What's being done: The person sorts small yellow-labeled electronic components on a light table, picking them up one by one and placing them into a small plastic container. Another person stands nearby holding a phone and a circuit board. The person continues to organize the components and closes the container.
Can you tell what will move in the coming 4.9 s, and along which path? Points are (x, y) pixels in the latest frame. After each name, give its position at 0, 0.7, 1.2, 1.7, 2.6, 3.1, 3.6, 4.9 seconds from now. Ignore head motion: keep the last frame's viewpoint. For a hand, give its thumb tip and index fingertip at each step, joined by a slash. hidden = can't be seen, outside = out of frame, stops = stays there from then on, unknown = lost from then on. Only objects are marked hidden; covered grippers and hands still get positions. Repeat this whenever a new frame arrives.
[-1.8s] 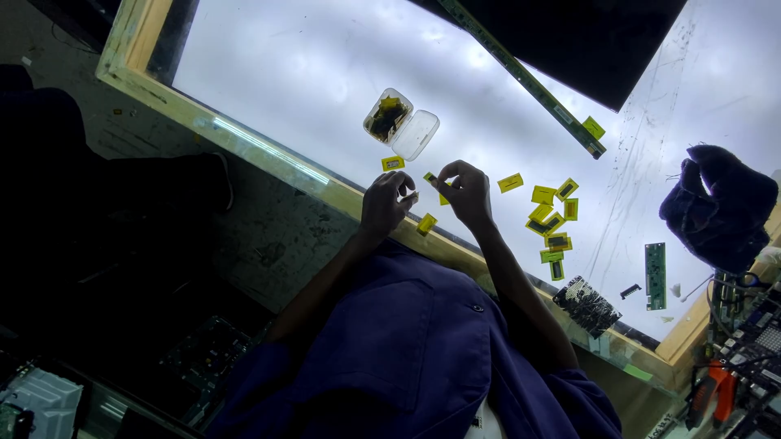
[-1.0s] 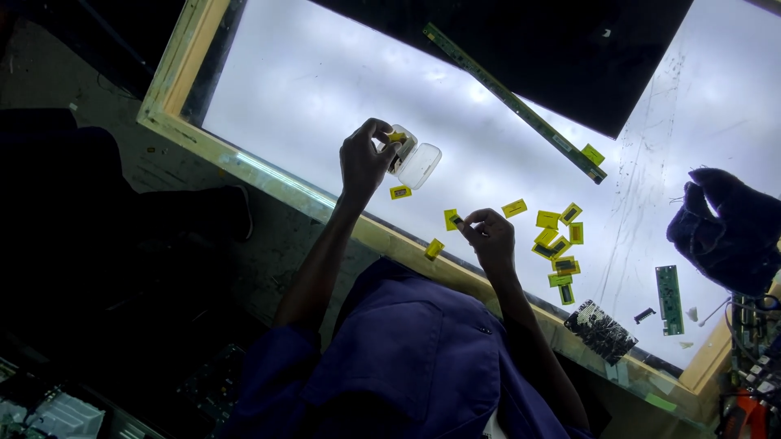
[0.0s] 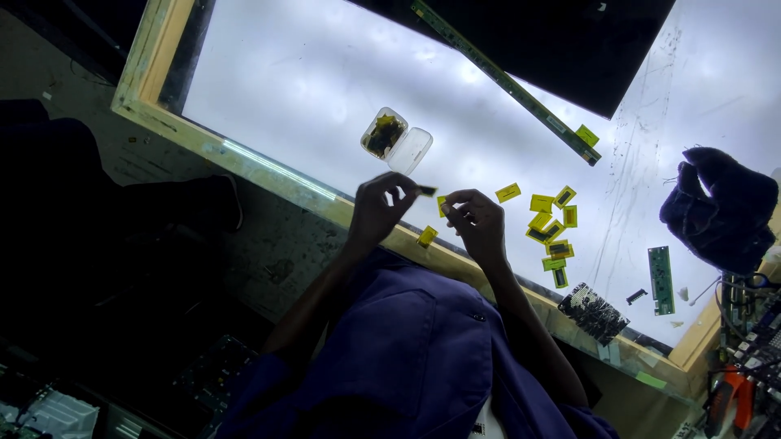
yellow film chip with dark centre: (426, 190) (367, 138) hidden hidden hidden hidden hidden hidden
yellow film chip: (443, 206) (443, 206) (444, 214) (444, 214) (436, 218) (397, 180) (382, 126) hidden
yellow film chip: (508, 191) (508, 191) (508, 191) (508, 191) (508, 191) (508, 191) (508, 191) (481, 204)
left hand: (419, 193)/(419, 190) (366, 150)/(368, 138) (421, 202)/(426, 197) (431, 213)/(432, 203) (435, 215)/(437, 213) (395, 187)/(395, 185) (375, 138)/(375, 130) (424, 239)/(426, 226)
right hand: (443, 209)/(448, 202) (450, 218)/(450, 196) (451, 209)/(450, 203) (447, 213)/(449, 207) (445, 233)/(440, 219) (446, 229)/(442, 218) (459, 233)/(455, 224) (476, 214)/(493, 197)

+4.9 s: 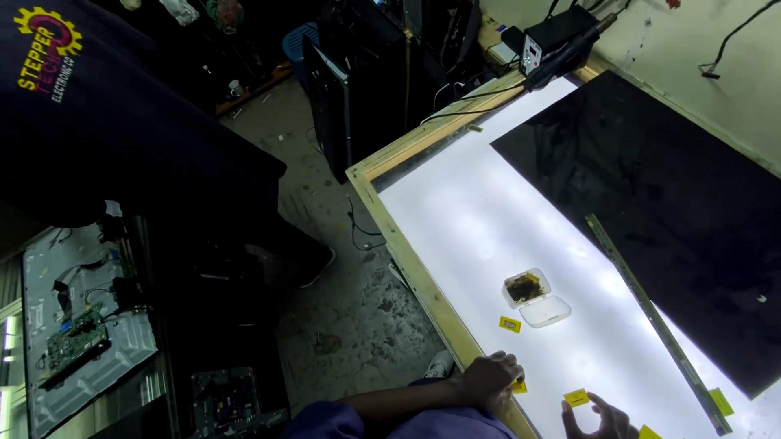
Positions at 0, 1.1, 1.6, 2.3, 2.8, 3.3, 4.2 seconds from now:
long green circuit board strip: (653, 315) (649, 307) (591, 288) (489, 256) (415, 200) (417, 196) (489, 208)
yellow film chip: (576, 398) (527, 274) hidden hidden hidden hidden hidden
yellow film chip: (519, 387) (519, 387) (519, 387) (519, 387) (519, 387) (519, 387) (511, 369)
left hand: (509, 392)/(517, 382) (516, 282)/(516, 273) (486, 291)/(491, 291) (503, 278)/(507, 279) (425, 222)/(418, 219) (425, 257)/(432, 250) (504, 376)/(509, 362)
right hand: (568, 404)/(593, 398) (679, 406)/(714, 407) unknown

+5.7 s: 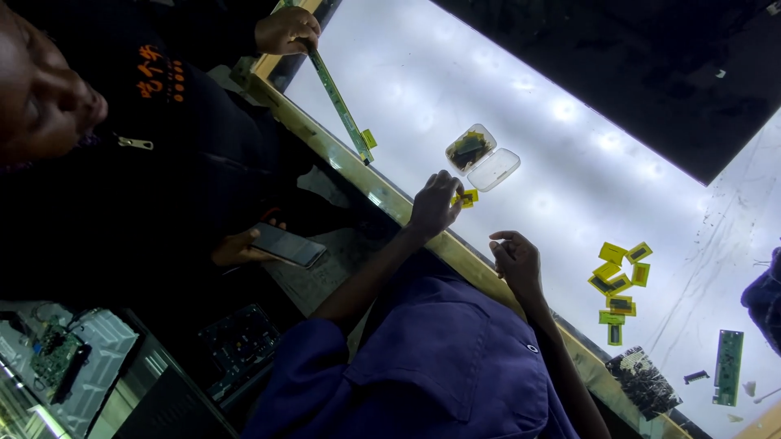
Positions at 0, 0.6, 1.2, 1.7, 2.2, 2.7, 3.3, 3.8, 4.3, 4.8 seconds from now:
yellow film chip: (459, 200) (462, 201) (468, 203) (468, 203) (470, 208) (441, 180) (463, 149) (469, 151) hidden hidden
yellow film chip: (470, 196) (471, 199) (475, 199) (476, 200) (473, 208) (441, 180) (462, 149) (467, 151) hidden hidden
left hand: (460, 203)/(459, 194) (464, 205)/(462, 193) (464, 208)/(468, 196) (464, 207)/(470, 196) (465, 213)/(473, 197) (438, 189)/(418, 145) (454, 153)/(460, 135) (460, 156)/(466, 133) (451, 168)/(458, 146) (458, 172)/(469, 156)

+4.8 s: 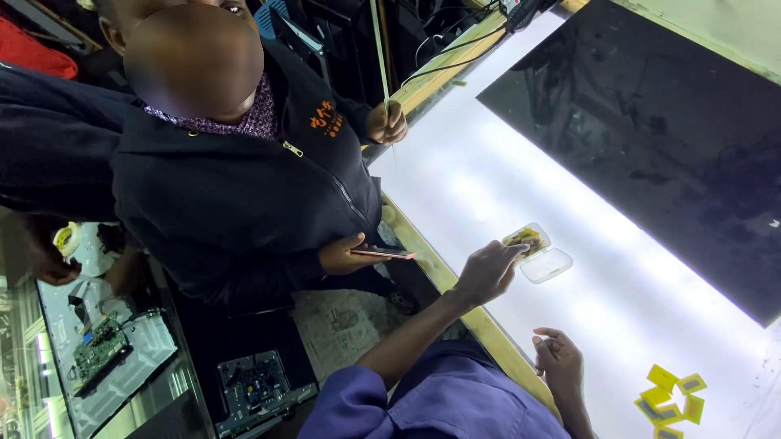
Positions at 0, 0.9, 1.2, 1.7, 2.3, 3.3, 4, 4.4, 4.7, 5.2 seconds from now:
bunch of yellow film chips: (659, 406) (659, 406) (659, 406) (659, 406) (656, 402) (657, 384) (572, 359) (564, 357) (557, 357) (517, 236)
left hand: (511, 261)/(523, 248) (515, 324)/(507, 330) (517, 318)/(512, 323) (525, 320)/(519, 326) (525, 320)/(521, 326) (523, 319)/(519, 323) (564, 354)/(570, 339) (557, 363)/(561, 348) (555, 361)/(556, 348) (511, 239)/(514, 235)
right hand: (536, 340)/(533, 335) (673, 429)/(679, 423) (660, 432)/(687, 430) (643, 416)/(680, 416) (648, 409)/(676, 409) (661, 388)/(666, 375) (567, 360)/(570, 362) (563, 360)/(566, 360) (558, 360)/(562, 358) (551, 360)/(549, 355)

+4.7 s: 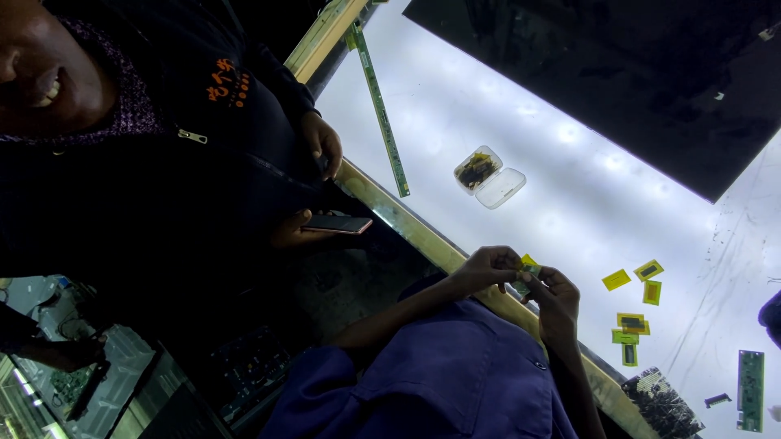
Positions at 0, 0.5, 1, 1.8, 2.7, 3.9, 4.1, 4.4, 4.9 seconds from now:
bunch of yellow film chips: (525, 272) (467, 161) (472, 164) (495, 146) hidden hidden hidden hidden hidden
pair of yellow film chips: (616, 279) (616, 279) (616, 279) (616, 279) (616, 279) (610, 270) (608, 269) (607, 268) (590, 267)
left hand: (523, 277)/(523, 264) (461, 166)/(464, 161) (469, 175)/(471, 169) (498, 164)/(482, 158) (506, 260)/(503, 263) stops
right hand: (525, 275)/(529, 272) (519, 277)/(518, 272) (521, 281)/(521, 276) (527, 281)/(525, 274) (617, 286)/(678, 273) (599, 275)/(626, 269) (600, 274)/(628, 267) (599, 274)/(625, 267) (588, 267)/(602, 264)

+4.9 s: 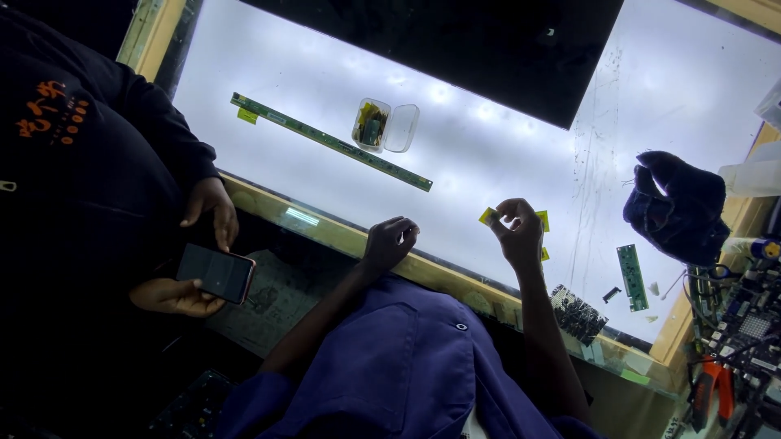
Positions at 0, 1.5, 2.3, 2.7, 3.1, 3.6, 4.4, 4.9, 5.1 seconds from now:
pair of yellow film chips: (491, 217) (372, 118) hidden hidden hidden hidden hidden hidden hidden
small stack of yellow film chips: (534, 257) (534, 257) (534, 257) (534, 257) (534, 257) (525, 246) (513, 236) (500, 240) (463, 243)
left hand: (417, 230)/(414, 232) (367, 119)/(366, 125) (385, 114)/(384, 118) (379, 155)/(383, 138) (412, 230)/(417, 230) (413, 228)/(418, 227) (413, 228)/(417, 227) (413, 235)/(421, 232) (434, 247)/(437, 239)
right hand: (488, 218)/(499, 212) (457, 249)/(460, 242) (462, 242)/(465, 234) (501, 249)/(504, 247) (562, 282)/(577, 279) (522, 260)/(541, 249) (511, 243)/(525, 231) (505, 235)/(509, 236) (463, 242)/(470, 239)

